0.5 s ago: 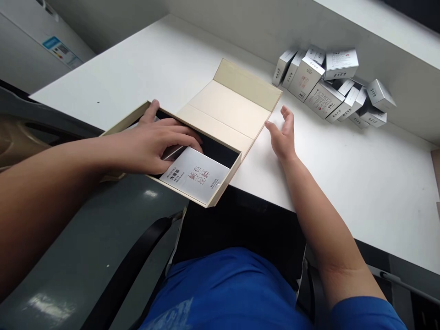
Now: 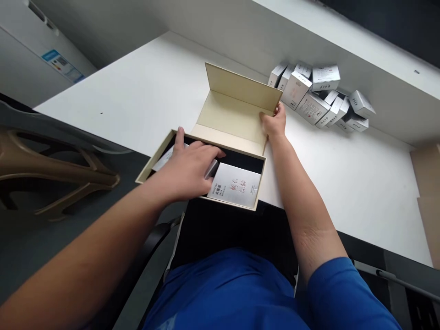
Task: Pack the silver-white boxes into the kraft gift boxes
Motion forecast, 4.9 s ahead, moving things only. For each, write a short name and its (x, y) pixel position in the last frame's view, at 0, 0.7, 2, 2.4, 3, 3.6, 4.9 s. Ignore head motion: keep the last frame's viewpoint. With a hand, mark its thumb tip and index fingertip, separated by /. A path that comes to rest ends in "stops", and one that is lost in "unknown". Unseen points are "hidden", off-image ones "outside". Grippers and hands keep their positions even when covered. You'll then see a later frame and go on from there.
kraft gift box: (217, 151) (251, 167) hidden (187, 69) stops
kraft gift box: hidden outside outside outside (410, 228) (310, 168) (297, 160)

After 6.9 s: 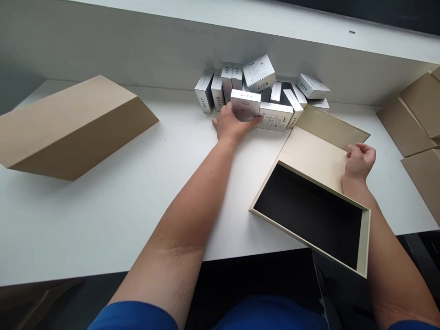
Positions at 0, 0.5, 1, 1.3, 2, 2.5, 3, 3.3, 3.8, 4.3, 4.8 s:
silver-white box: (245, 105) (259, 136) (219, 139) (207, 135) (214, 133) (220, 138) (223, 148) (220, 147) (220, 153) (311, 206) (291, 226)
silver-white box: (276, 116) (276, 116) (289, 135) (279, 135) (215, 180) (198, 173) (207, 188) (179, 208) (189, 193) hidden hidden
left hand: (259, 121)/(239, 107) (266, 133)/(261, 133) (213, 127)/(230, 136) (212, 134)/(240, 135) (187, 113)/(237, 129) (209, 121)/(249, 134) (219, 124)/(257, 143) (205, 116)/(256, 146) (221, 125)/(256, 145) (227, 148)/(256, 136) (218, 128)/(249, 133)
right hand: (349, 149)/(359, 147) (351, 146)/(358, 146) (293, 127)/(305, 110) (271, 143)/(282, 111) (243, 163)/(246, 126) (242, 158)/(226, 129) (241, 175)/(235, 109) (235, 178)/(213, 118) (227, 178)/(222, 126) (276, 213)/(291, 136) (287, 231)/(285, 189)

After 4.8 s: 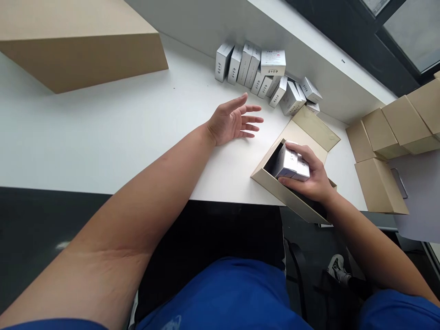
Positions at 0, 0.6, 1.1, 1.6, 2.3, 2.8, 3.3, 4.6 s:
kraft gift box: (296, 171) (296, 171) (296, 171) (296, 171) (296, 171) (296, 171) (296, 171) (307, 169)
silver-white box: (293, 162) (300, 169) (304, 179) (300, 178) (305, 179) (307, 185) (307, 186) (319, 176)
left hand: (241, 88)/(258, 107) (252, 103)/(261, 117) (251, 105)/(258, 118) (250, 106)/(257, 118) (250, 109)/(257, 120) (255, 114)/(260, 124) (256, 117)/(261, 126) (267, 145)/(269, 139)
right hand: (279, 180)/(285, 146) (291, 182)/(296, 162) (310, 197)/(310, 188) (297, 187)/(291, 174) (317, 201)/(305, 180) (298, 180)/(296, 174) (313, 203)/(295, 166) (322, 183)/(298, 183)

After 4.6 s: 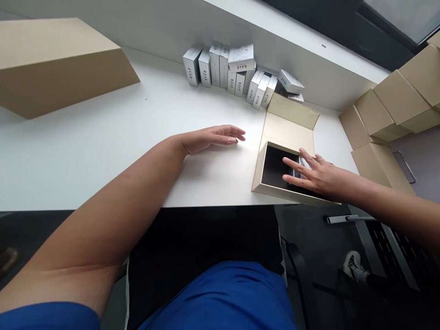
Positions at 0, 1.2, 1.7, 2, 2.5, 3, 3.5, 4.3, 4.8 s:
kraft gift box: (292, 163) (285, 165) (285, 165) (286, 170) (285, 173) (286, 174) (284, 167) (286, 166) (288, 166)
silver-white box: (302, 170) (268, 159) stops
silver-white box: (192, 66) (192, 66) (192, 66) (192, 66) (190, 63) (184, 58) (199, 109) (194, 106) (189, 102)
silver-white box: (205, 67) (205, 67) (205, 67) (205, 67) (203, 68) (190, 54) (194, 94) (183, 98) (183, 98)
left hand: (238, 144)/(247, 137) (238, 150)/(246, 138) (239, 134)/(233, 121) (236, 119)/(222, 101) (209, 83)/(182, 58) (192, 60)/(177, 62) (178, 86)/(176, 92) (166, 87)/(177, 94) (154, 80)/(178, 85)
right hand: (311, 177)/(281, 179) (284, 177)/(280, 150) (309, 131)/(318, 131) (311, 129)/(319, 126) (311, 128)/(320, 125) (311, 127)/(319, 126) (326, 125)/(326, 128) (325, 130)/(326, 131) (327, 131)/(328, 130)

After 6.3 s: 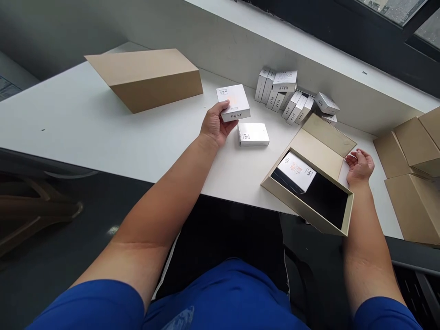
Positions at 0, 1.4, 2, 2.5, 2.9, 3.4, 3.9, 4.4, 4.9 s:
silver-white box: (254, 134) (254, 134) (254, 134) (254, 134) (254, 134) (254, 134) (254, 134) (264, 143) (263, 141)
silver-white box: (233, 102) (255, 126) (259, 125) (262, 127) (258, 126) (249, 125) (257, 130) stops
left hand: (228, 99)/(226, 101) (259, 145)/(252, 116) (260, 149)/(246, 107) (254, 142)/(247, 117) (255, 149)/(248, 114) (256, 132)/(240, 106) (256, 148)/(253, 125) (256, 152)/(253, 124) (262, 151)/(247, 120)
right hand: (358, 153)/(357, 151) (355, 152)/(355, 150) (353, 151)/(354, 150) (352, 152)/(353, 150) (352, 151)/(354, 150) (351, 151)/(353, 149) (351, 151)/(353, 149) (351, 150)/(353, 149) (348, 152)/(351, 148)

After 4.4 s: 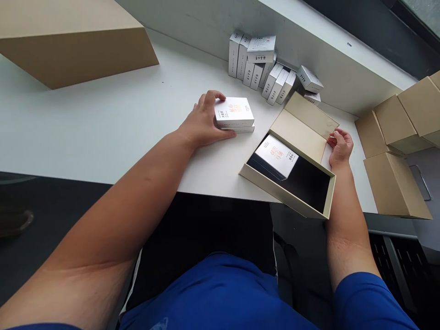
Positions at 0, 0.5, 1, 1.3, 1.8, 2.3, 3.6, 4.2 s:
kraft gift box: (291, 163) (289, 162) (287, 162) (286, 162) (283, 164) (285, 163) (277, 163) (277, 165)
silver-white box: (239, 126) (235, 123) (237, 125) (236, 122) (317, 183) hidden hidden hidden
silver-white box: (234, 111) (232, 109) (234, 113) (234, 109) (316, 169) (312, 186) (303, 192) (302, 191)
left hand: (232, 137)/(226, 104) (237, 136)/(217, 98) (237, 136)/(222, 103) (240, 133)/(219, 99) (297, 186)/(312, 154) (298, 195)/(310, 173) (275, 188)/(282, 178) (285, 183)/(285, 163)
right hand: (334, 132)/(335, 131) (331, 134)/(333, 130) (325, 133)/(329, 130) (325, 133)/(328, 130) (321, 132)/(324, 130) (320, 132)/(321, 129) (320, 129)/(322, 129) (323, 126)/(325, 128)

